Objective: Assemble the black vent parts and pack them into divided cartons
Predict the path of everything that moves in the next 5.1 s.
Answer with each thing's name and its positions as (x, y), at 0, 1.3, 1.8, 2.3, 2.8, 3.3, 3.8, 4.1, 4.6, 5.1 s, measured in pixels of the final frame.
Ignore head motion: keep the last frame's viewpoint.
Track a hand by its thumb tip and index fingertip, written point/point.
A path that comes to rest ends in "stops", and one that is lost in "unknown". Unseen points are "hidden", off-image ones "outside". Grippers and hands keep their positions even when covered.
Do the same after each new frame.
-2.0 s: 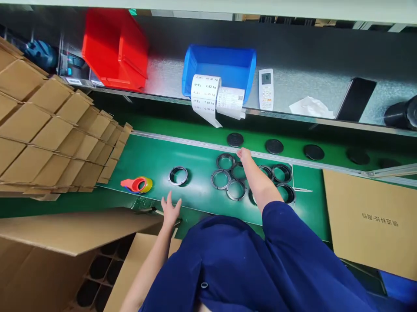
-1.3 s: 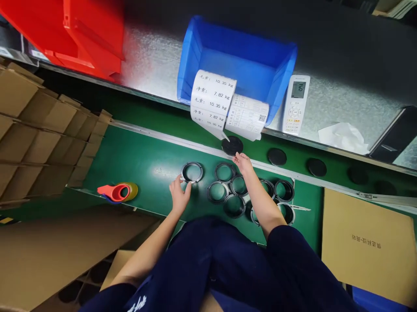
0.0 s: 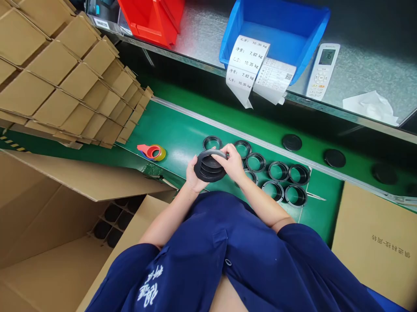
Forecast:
black louvered vent cover: (210, 166) (212, 158) (212, 159) (212, 153) (214, 155) (214, 157) (216, 160) (215, 157) (211, 161) (209, 142)
left hand: (198, 154)/(214, 150) (215, 162)/(212, 150) (216, 162)/(212, 148) (207, 150)/(212, 145) (202, 146)/(214, 145) (196, 145)/(216, 146) (195, 147)/(217, 147) (194, 145)/(217, 149) (198, 149)/(214, 153) (189, 156)/(197, 159)
right hand: (213, 153)/(221, 157) (221, 149)/(217, 145) (225, 145)/(220, 141) (215, 164)/(210, 151) (221, 161)/(218, 148) (222, 165)/(216, 154) (226, 156)/(216, 154) (232, 152)/(218, 149) (211, 178)/(209, 157) (205, 153)/(208, 135)

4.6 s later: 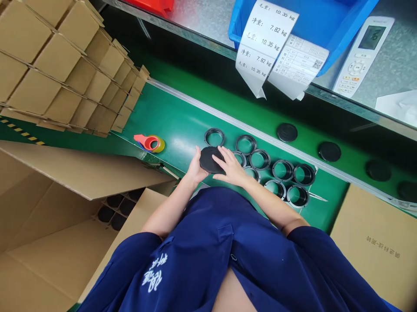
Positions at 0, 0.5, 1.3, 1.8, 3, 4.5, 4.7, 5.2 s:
black louvered vent cover: (212, 159) (211, 136) stops
black louvered vent cover: (287, 132) (287, 132) (282, 128) (221, 146) (223, 164) (227, 126) stops
black louvered vent cover: (329, 152) (329, 152) (329, 152) (329, 152) (329, 152) hidden (271, 127) (229, 150)
left hand: (199, 145)/(216, 149) (189, 150)/(198, 153) (201, 150)/(204, 148) (206, 135)/(225, 136) (216, 149)/(232, 154) (231, 141)/(232, 134) (240, 136)/(236, 127) (205, 138)/(232, 141)
right hand: (211, 177)/(211, 155) (206, 147)/(210, 127) (287, 127)/(291, 131) (237, 150)/(231, 155) (221, 185)/(219, 160) unknown

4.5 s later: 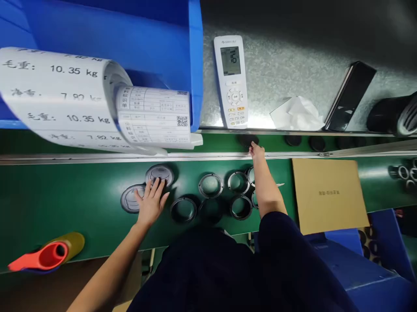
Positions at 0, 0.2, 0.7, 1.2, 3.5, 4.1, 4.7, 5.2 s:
black louvered vent cover: hidden (206, 158) (160, 238) (159, 266) (159, 214) stops
black louvered vent cover: (293, 140) (293, 140) (293, 140) (293, 140) hidden (175, 225) (180, 247) (196, 219)
left hand: (172, 194)/(169, 184) (172, 196)/(166, 181) (113, 250)/(160, 219) (104, 281)/(161, 240) (191, 203)/(186, 192) (144, 222)/(176, 208) (146, 239)/(187, 228) (178, 216)/(198, 209)

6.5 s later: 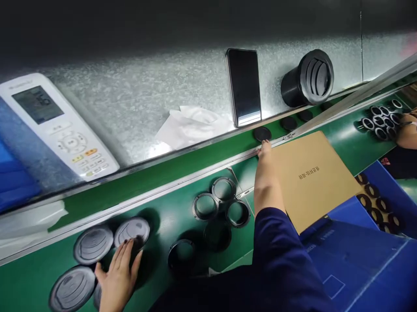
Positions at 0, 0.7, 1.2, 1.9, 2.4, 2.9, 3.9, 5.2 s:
black louvered vent cover: (98, 296) (98, 296) (98, 296) (98, 296) (98, 296) (98, 296) (139, 310) outside
black louvered vent cover: (132, 233) (141, 236) stops
black louvered vent cover: (262, 134) (208, 157) (98, 308) outside (162, 311) (181, 252) (188, 246) outside
left hand: (138, 257)/(136, 237) (147, 260)/(142, 246) outside/(104, 284) outside (143, 311)/(169, 294) outside (163, 309)/(149, 276) outside
right hand: (257, 127)/(248, 133) (210, 160)/(212, 162) outside outside outside/(148, 304) (176, 278)/(175, 244) (192, 264)/(177, 240) outside

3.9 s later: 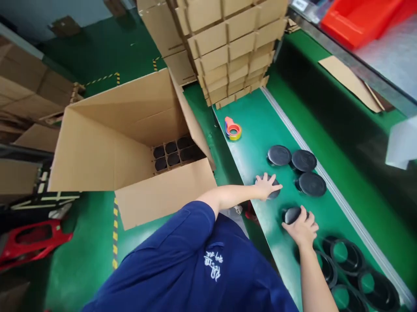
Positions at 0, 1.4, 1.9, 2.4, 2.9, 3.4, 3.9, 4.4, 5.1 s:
black louvered vent cover: (279, 155) (279, 155) (279, 155) (279, 155) (282, 153) (219, 176) (176, 160) (190, 167) (190, 166)
black louvered vent cover: (304, 160) (304, 160) (304, 160) (304, 160) (299, 157) (269, 170) (183, 151) (204, 163) (208, 164)
black louvered vent cover: (272, 187) (161, 176) stops
black louvered vent cover: (294, 216) (177, 174) stops
black vent ring housing: (295, 168) hidden hidden hidden hidden (257, 170) hidden hidden hidden
left hand: (262, 200)/(281, 188) (168, 180)/(170, 175) (170, 180)/(171, 172) (179, 160)/(180, 164) (276, 168)/(287, 147) (217, 192)/(230, 164) (177, 169)/(179, 155) (190, 175)/(196, 164) (192, 172)/(194, 165)
right hand: (283, 220)/(303, 208) (176, 181)/(173, 175) (181, 171)/(178, 166) unknown

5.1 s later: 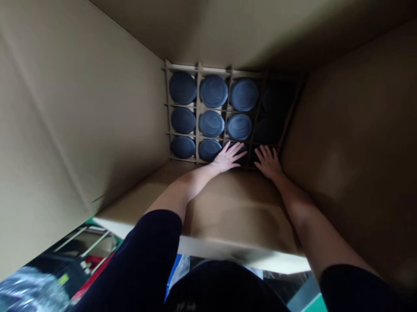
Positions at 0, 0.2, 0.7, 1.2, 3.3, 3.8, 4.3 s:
left hand: (236, 165)/(243, 152) (211, 159)/(205, 141) (198, 163)/(183, 149) (196, 165)/(186, 146) unknown
right hand: (253, 161)/(252, 149) (253, 162)/(252, 150) (244, 157)/(245, 148) (219, 227)/(224, 205) outside outside unknown

